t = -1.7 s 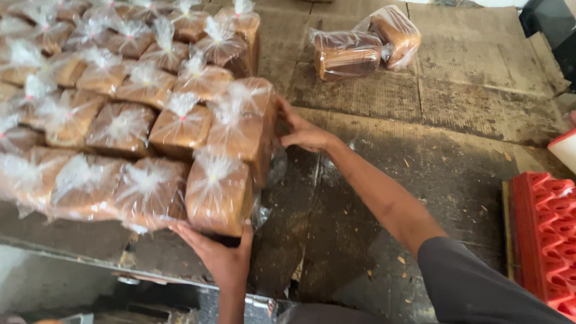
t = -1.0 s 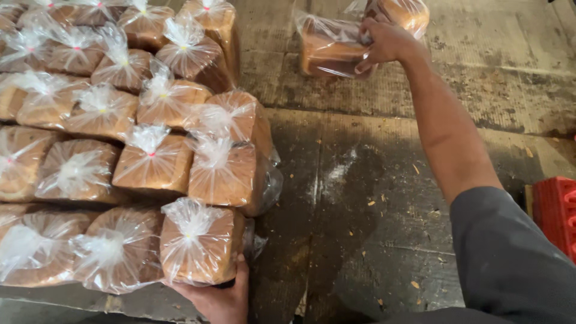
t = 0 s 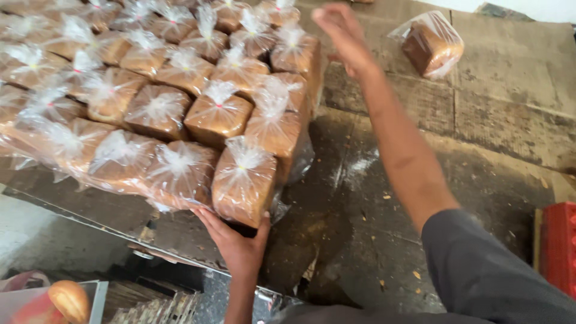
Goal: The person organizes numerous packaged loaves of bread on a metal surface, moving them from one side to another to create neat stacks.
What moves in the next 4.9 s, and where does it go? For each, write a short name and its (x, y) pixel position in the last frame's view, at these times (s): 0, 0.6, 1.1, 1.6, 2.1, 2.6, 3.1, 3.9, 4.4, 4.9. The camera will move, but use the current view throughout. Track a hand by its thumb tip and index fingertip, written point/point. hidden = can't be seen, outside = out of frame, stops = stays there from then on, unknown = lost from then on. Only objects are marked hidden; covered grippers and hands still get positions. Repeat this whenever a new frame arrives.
bagged loaf of bread with dark crust: (297, 59) (297, 59) (297, 59) (297, 59) (297, 59) (336, 108) (333, 108) (288, 130) (325, 107) (281, 94)
bagged loaf of bread: (432, 45) (432, 45) (460, 42) (398, 41) (300, 39) (271, 53) stops
left hand: (264, 216)/(198, 209) (262, 213)/(196, 203) (275, 216)/(224, 197) (278, 216)/(222, 206) (266, 218)/(200, 212) (252, 217)/(186, 206) (250, 218)/(185, 206) (245, 219)/(179, 209) stops
right hand: (317, 32)/(321, 23) (323, 98)/(325, 81) (446, 65)/(483, 45) unknown

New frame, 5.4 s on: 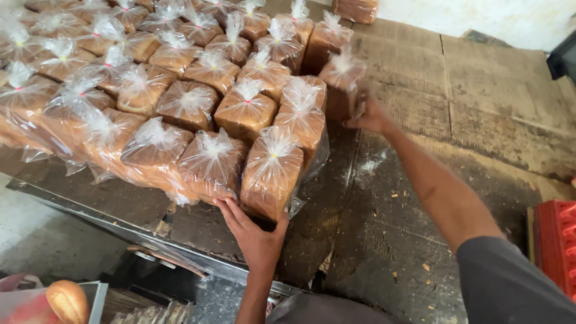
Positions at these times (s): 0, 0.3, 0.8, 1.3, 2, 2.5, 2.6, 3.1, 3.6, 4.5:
bagged loaf of bread with dark crust: (342, 86) (312, 67) stops
left hand: (283, 212)/(225, 199) (283, 214)/(224, 200) (283, 203)/(223, 189) (278, 229)/(221, 216) outside (103, 176)/(44, 164) (108, 174)/(41, 163) (206, 209)/(140, 192) (292, 262)/(245, 216) outside
right hand: (345, 125)/(360, 92) (319, 113)/(333, 86) (323, 124)/(327, 105) (353, 211)/(354, 205) (288, 304)/(289, 293) outside/(227, 313) outside/(224, 316) outside outside outside

